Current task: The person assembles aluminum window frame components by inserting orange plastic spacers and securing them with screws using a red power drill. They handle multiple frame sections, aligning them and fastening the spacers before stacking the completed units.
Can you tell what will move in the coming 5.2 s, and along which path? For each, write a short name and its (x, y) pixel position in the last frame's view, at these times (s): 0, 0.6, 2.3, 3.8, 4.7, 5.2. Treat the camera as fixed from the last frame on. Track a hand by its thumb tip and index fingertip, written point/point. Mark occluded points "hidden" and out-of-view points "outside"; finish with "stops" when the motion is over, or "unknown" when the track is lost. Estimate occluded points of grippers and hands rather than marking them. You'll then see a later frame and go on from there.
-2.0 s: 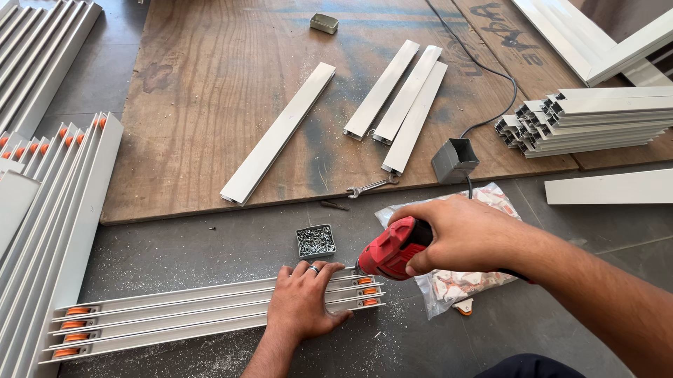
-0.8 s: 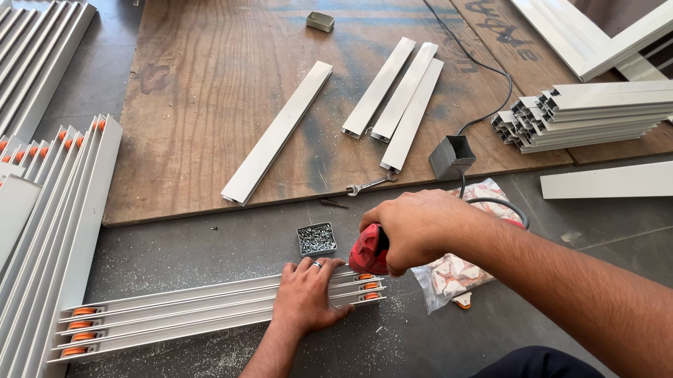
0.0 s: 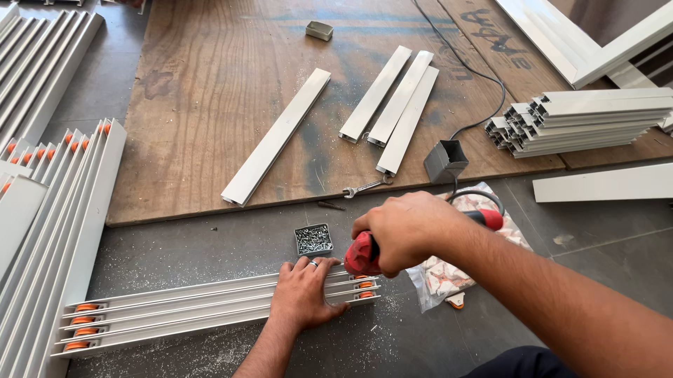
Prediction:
red power drill: (368, 253) (440, 206) (477, 225) (485, 230) stops
bundle of aluminum rails with orange spacers: (219, 312) (211, 309) (57, 244) (40, 223) stops
white aluminum rail: (277, 136) (277, 136) (277, 136) (275, 118) (274, 146) (271, 125)
white aluminum rail: (408, 121) (408, 121) (408, 121) (391, 110) (286, 141) (280, 131)
left hand: (344, 309)/(333, 261) (334, 314)/(322, 257) (64, 220)/(12, 231) (248, 174)/(246, 179) (257, 209)/(268, 221) (280, 197)/(254, 177)
right hand: (396, 269)/(367, 242) (452, 226)/(434, 184) (406, 237)/(433, 218) (377, 147)/(382, 137) (279, 187)/(289, 169) (322, 148)/(332, 137)

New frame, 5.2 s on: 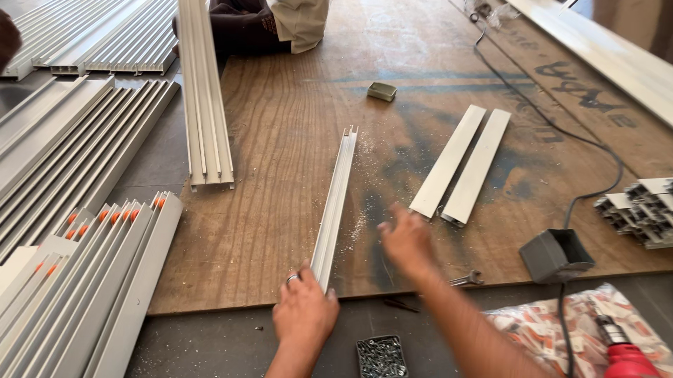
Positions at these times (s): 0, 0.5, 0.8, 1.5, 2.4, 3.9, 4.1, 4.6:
white aluminum rail: (330, 215) (331, 211) (332, 204) (322, 213) (298, 232) outside outside outside
white aluminum rail: (339, 217) (339, 213) (340, 206) (329, 214) (307, 231) outside outside outside
white aluminum rail: (448, 161) (447, 160) (405, 191) (337, 212) (320, 234) outside outside outside
white aluminum rail: (476, 166) (476, 166) (476, 166) (477, 162) (332, 235) outside outside outside
left hand: (332, 293)/(302, 263) (332, 290)/(306, 263) (329, 264)/(303, 253) (341, 275)/(300, 258) (336, 274)/(286, 264) outside outside outside
right hand: (384, 228)/(395, 212) (430, 210)/(449, 208) (379, 250)/(397, 235) (441, 217)/(459, 210) (384, 328)/(387, 293) outside/(447, 374) outside outside

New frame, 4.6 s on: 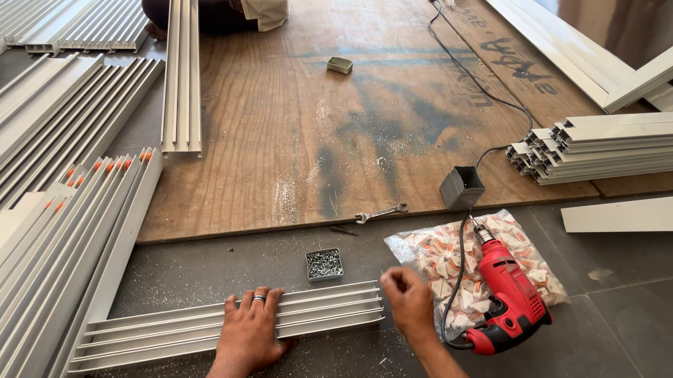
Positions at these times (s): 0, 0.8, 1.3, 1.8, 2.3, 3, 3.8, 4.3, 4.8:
right hand: (386, 277)/(385, 278) (404, 314)/(414, 291) (394, 289)/(391, 293) (396, 322)/(405, 285) (420, 286)/(421, 264) (400, 304)/(398, 280) (406, 273)/(394, 278) (393, 288)/(386, 281) (399, 285)/(390, 277)

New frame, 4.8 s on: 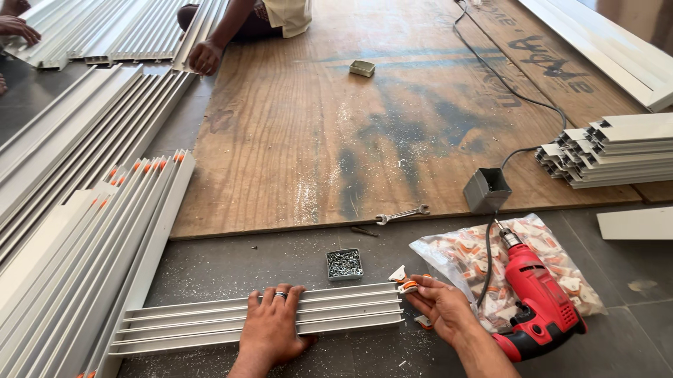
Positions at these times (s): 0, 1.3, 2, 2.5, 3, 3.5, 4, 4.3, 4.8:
orange and white roller spacer: (408, 286) (393, 296) stops
orange and white roller spacer: hidden (415, 304) (392, 308) stops
orange and white roller spacer: (397, 274) (397, 274) (397, 274) (413, 276) (391, 287) stops
orange and white roller spacer: hidden hidden hidden hidden hidden (420, 294) (416, 312) (401, 317) (396, 316)
right hand: (424, 289)/(414, 281) (427, 296)/(423, 294) (411, 303)/(410, 285) (414, 275)/(414, 269) (406, 286)/(403, 285) (422, 302)/(418, 287) (427, 305)/(421, 309) (414, 315)/(411, 319) (405, 328)/(413, 316)

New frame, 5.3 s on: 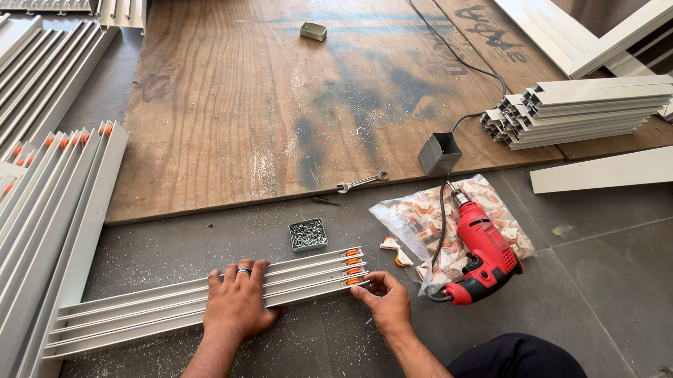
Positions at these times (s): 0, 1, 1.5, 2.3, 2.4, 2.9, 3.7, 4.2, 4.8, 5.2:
white aluminum rail: (211, 279) (213, 279) (213, 278) (213, 278) (214, 279) (235, 278) (255, 273) (257, 275) (227, 275) (206, 279)
white aluminum rail: (210, 290) (211, 289) (212, 288) (212, 288) (213, 289) (235, 288) (256, 283) (258, 285) (227, 286) (206, 288)
white aluminum rail: (209, 300) (210, 299) (212, 299) (211, 298) (212, 299) (235, 299) (257, 293) (260, 294) (228, 296) (207, 299)
white aluminum rail: (208, 314) (208, 313) (211, 312) (210, 313) (211, 313) (235, 311) (257, 306) (261, 307) (229, 309) (207, 312)
left hand: (271, 314)/(261, 259) (274, 312)/(262, 261) (274, 312)/(262, 259) (276, 311)/(264, 260) (276, 312)/(264, 261) (283, 313)/(267, 261) (307, 299)/(282, 258) (310, 302)/(283, 261) (315, 297)/(287, 253) (314, 298)/(286, 253)
right hand: (352, 289)/(362, 280) (348, 288)/(366, 287) (374, 281)/(371, 276) (350, 288)/(363, 282) (351, 289)/(364, 283) (418, 259)/(428, 253) outside outside outside (647, 316)/(654, 306)

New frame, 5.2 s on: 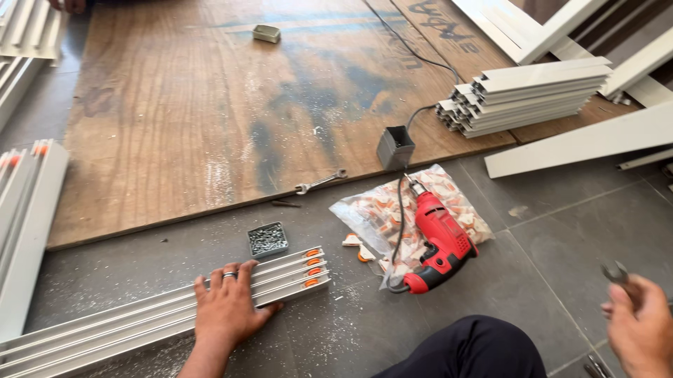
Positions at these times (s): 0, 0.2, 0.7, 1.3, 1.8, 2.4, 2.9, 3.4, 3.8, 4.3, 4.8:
red power drill: (442, 231) (442, 231) (442, 231) (442, 231) (442, 231) (442, 231) (442, 231) (437, 226) (468, 182) (353, 235) (349, 246)
steel open-ended wrench: (627, 288) (401, 283) (340, 286) (333, 292) (334, 291) (334, 293) (356, 318) stops
left hand: (280, 305)/(249, 261) (281, 306)/(251, 261) (280, 306)/(249, 261) (278, 306)/(249, 261) (278, 306)/(251, 261) (279, 305)/(254, 261) (279, 307)/(251, 261) (276, 275)/(250, 248) (265, 241)/(265, 228) (266, 234)/(265, 234) (246, 220)/(252, 218)
right hand: (598, 289)/(603, 279) (402, 283)/(396, 278) (324, 297)/(345, 284) (320, 286)/(345, 296) (326, 289)/(344, 299) (325, 290)/(341, 302) (347, 311)/(360, 310) (439, 231)/(429, 231) (498, 232)/(453, 206) (364, 257)/(354, 240) (364, 267)/(355, 252)

